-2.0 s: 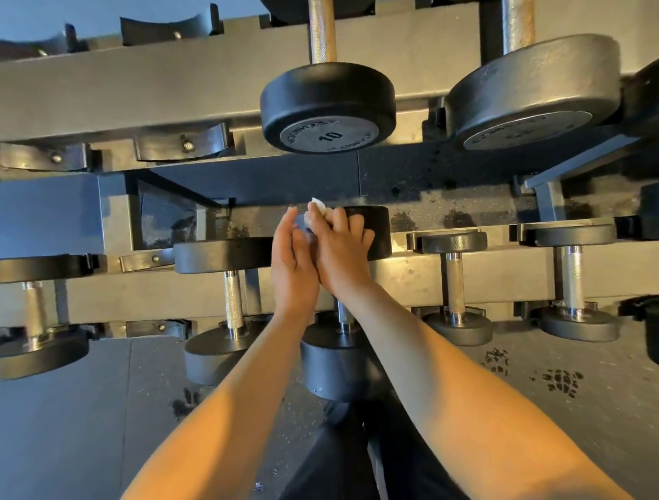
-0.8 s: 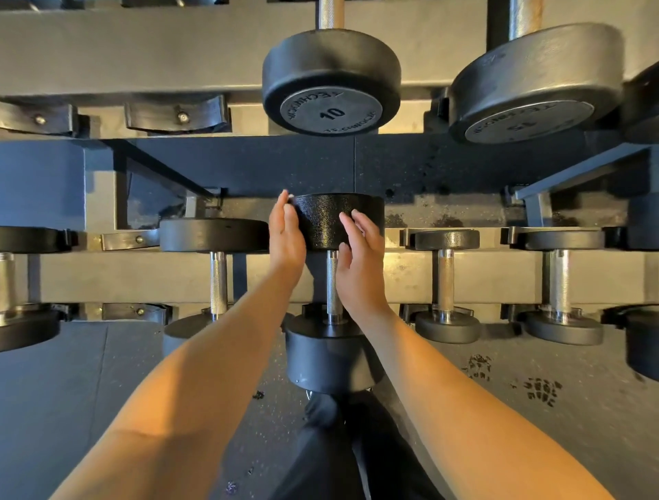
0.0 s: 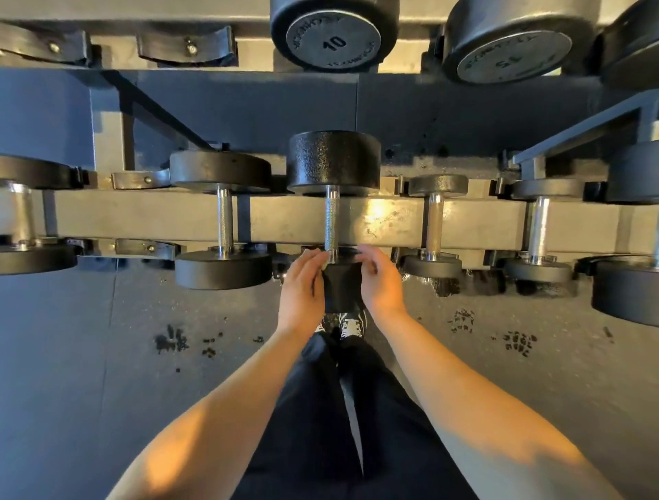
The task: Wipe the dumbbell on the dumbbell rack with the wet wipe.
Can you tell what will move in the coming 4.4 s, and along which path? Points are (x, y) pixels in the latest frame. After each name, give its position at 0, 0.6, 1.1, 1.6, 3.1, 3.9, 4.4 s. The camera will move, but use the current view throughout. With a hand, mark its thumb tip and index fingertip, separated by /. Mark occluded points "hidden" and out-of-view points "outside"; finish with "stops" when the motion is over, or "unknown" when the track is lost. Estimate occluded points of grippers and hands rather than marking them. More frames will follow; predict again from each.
white wet wipe: hidden hidden hidden (350, 278) (223, 235) (240, 180) (261, 159)
left hand: (318, 272)/(327, 253) (283, 279)/(279, 265) (315, 309)/(299, 277) (355, 307)/(367, 272) (216, 242)/(219, 243) (223, 215)/(207, 190) (224, 224)/(217, 198)
right hand: (364, 264)/(355, 251) (349, 280)/(345, 259) (359, 279)/(355, 263) (393, 280)/(378, 274) (236, 223)/(238, 217) (247, 183)/(241, 178) (260, 179)/(268, 155)

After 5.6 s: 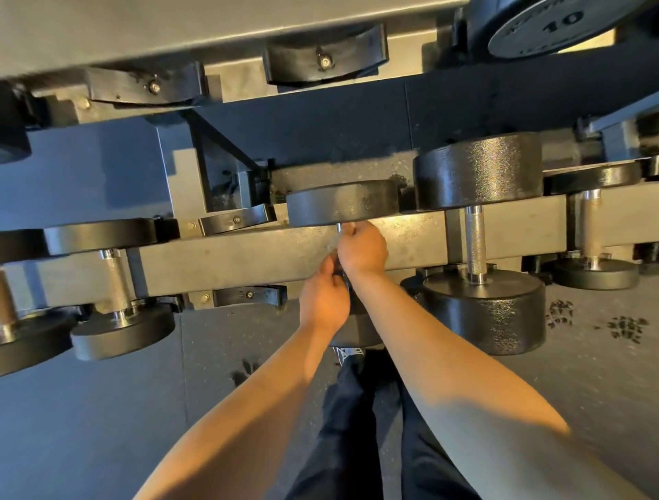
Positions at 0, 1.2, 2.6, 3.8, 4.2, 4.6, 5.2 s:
white wet wipe: (338, 239) (347, 241) (362, 265) (339, 249) (341, 251) (338, 248) (339, 261)
left hand: (333, 273)/(342, 258) (335, 271)/(332, 243) (320, 272)/(326, 253) (340, 242)/(339, 233) (334, 237)/(344, 244) (336, 232)/(354, 239) (357, 294)/(348, 297)
right hand: (350, 223)/(341, 236) (352, 237)/(352, 242) (356, 270)/(365, 278) (352, 273)/(351, 246) (364, 269)/(358, 249) (364, 265)/(358, 251) (371, 269)/(361, 254)

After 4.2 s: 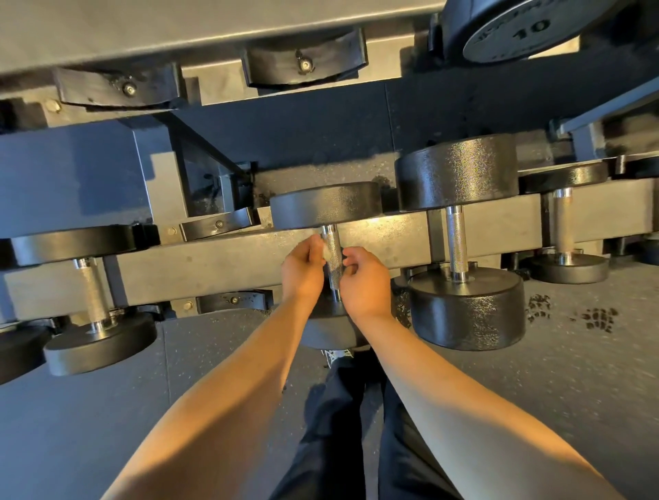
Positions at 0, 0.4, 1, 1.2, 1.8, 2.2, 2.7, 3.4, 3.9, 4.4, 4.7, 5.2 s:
white wet wipe: (326, 253) (323, 250) (325, 263) (326, 268) (328, 281) (356, 232) (294, 228) outside outside outside outside outside
left hand: (319, 239)/(329, 246) (321, 234)/(339, 241) (343, 296)/(335, 298) (346, 293)/(329, 296) (339, 285)/(321, 302) (327, 270)/(325, 245) (316, 295)/(322, 275) outside outside outside outside outside
right hand: (350, 270)/(344, 251) (350, 266)/(344, 253) (357, 271)/(346, 255) (361, 272)/(348, 260) (354, 265)/(348, 253) (348, 231)/(345, 223) (348, 287)/(349, 287) outside unknown

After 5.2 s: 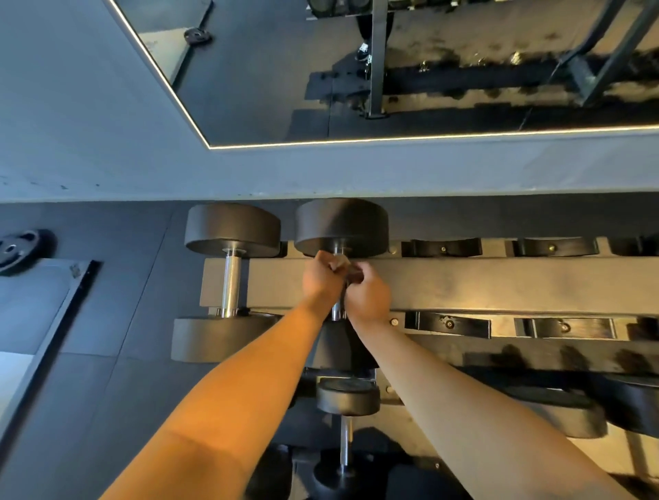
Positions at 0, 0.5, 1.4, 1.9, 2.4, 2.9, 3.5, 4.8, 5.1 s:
white wet wipe: (339, 265) (348, 258) hidden hidden (348, 261) (348, 257) hidden (311, 269) hidden
left hand: (347, 268)/(338, 267) (344, 256)/(337, 260) (343, 306)/(341, 307) (343, 313)/(337, 310) (323, 287)/(336, 270) (317, 286)/(332, 276) (312, 285)/(329, 280) (317, 267)/(323, 260) (339, 273)/(347, 267)
right hand: (356, 279)/(352, 266) (352, 278)/(352, 267) (355, 285)/(351, 274) (348, 283)/(350, 279) (356, 256)/(356, 249) (343, 252)/(353, 253) (339, 262)/(343, 269) (357, 269)/(341, 269) (379, 274)/(355, 280)

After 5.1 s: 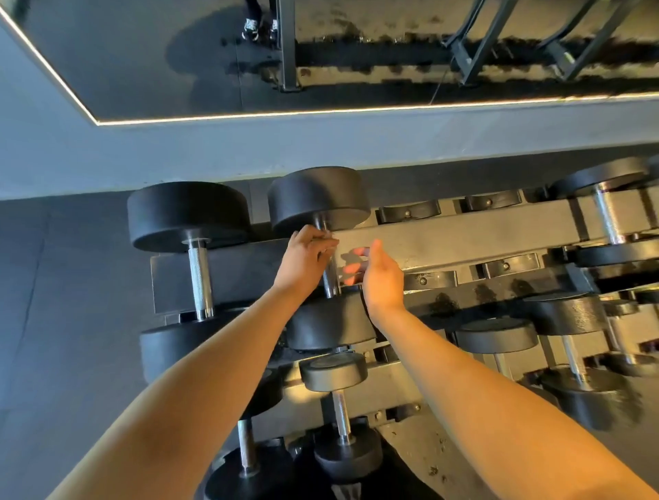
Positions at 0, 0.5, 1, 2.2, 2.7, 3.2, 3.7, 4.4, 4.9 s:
white wet wipe: hidden hidden hidden (311, 260) (313, 246) hidden hidden (256, 299) (208, 253)
left hand: (328, 249)/(334, 241) (334, 266)/(337, 263) (332, 281)/(337, 284) (299, 249)/(320, 255) (312, 246)/(316, 242) (322, 284)/(317, 286) (331, 238)/(324, 248) (241, 286)/(261, 290) (155, 254)/(166, 251)
right hand: (377, 242)/(352, 252) (363, 246)/(348, 266) (362, 246)/(350, 268) (361, 251)/(355, 273) (362, 251)/(354, 272) (360, 252)/(351, 270) (354, 255)/(350, 270) (259, 293)/(248, 278) (215, 247)/(221, 242)

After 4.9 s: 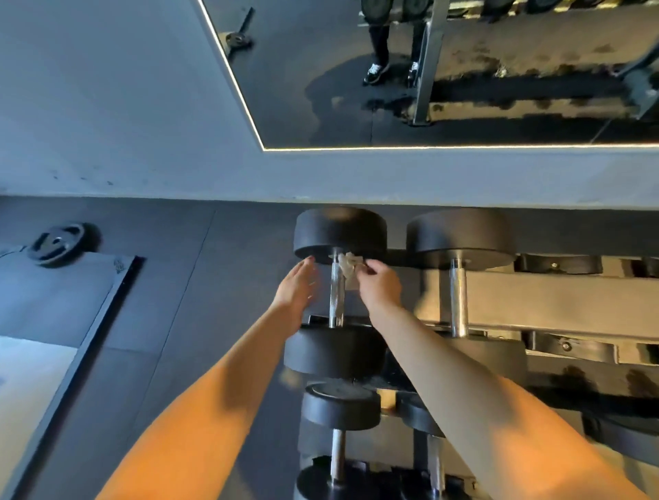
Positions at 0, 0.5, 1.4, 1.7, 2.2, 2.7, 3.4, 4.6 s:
white wet wipe: (350, 269) (339, 269) (334, 271) (332, 302) (327, 269) (331, 279) (324, 262) (332, 269)
left hand: (314, 262)/(319, 261) (330, 283)/(333, 268) (331, 284)/(332, 269) (328, 273)/(332, 268) (317, 266)/(317, 262) (335, 282)/(331, 292) (332, 264)/(331, 266) (332, 284)/(339, 272)
right hand: (358, 265)/(361, 261) (344, 259)/(343, 268) (338, 261)/(345, 273) (339, 302)/(347, 308) (352, 279)/(344, 266) (345, 284)/(336, 272) (344, 283)/(339, 273) (343, 307)/(345, 333)

